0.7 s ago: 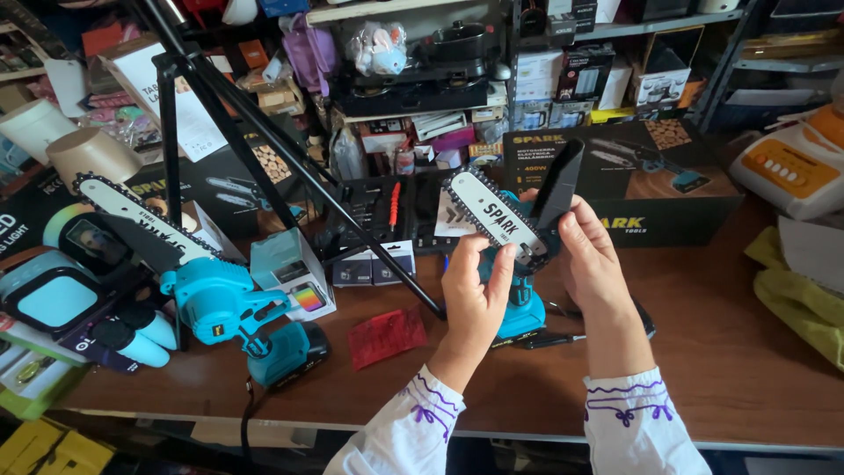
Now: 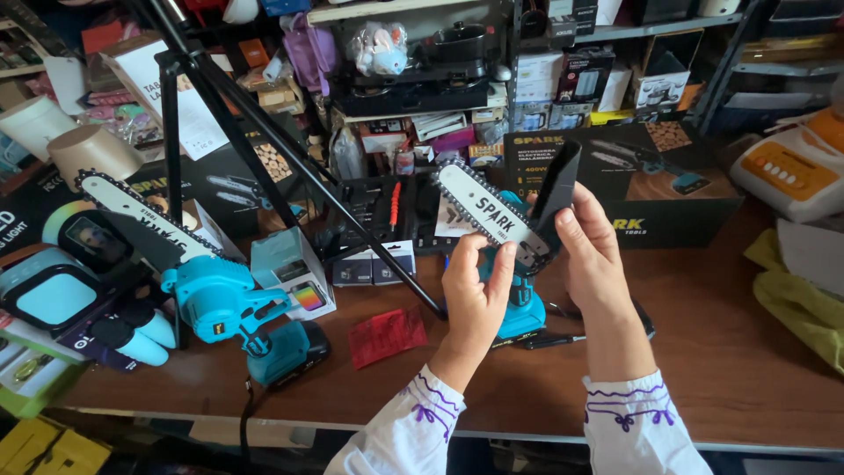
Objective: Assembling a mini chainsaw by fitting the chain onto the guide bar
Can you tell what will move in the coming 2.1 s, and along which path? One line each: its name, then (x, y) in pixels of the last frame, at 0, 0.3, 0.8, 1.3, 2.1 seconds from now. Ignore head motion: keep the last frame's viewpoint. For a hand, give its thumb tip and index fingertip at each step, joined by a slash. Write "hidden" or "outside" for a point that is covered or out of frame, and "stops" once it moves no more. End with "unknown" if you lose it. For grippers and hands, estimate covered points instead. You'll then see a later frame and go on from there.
right hand: (562, 211)/(554, 179) (552, 216)/(545, 185) (548, 215)/(540, 181) (544, 252)/(549, 209) (539, 262)/(548, 219)

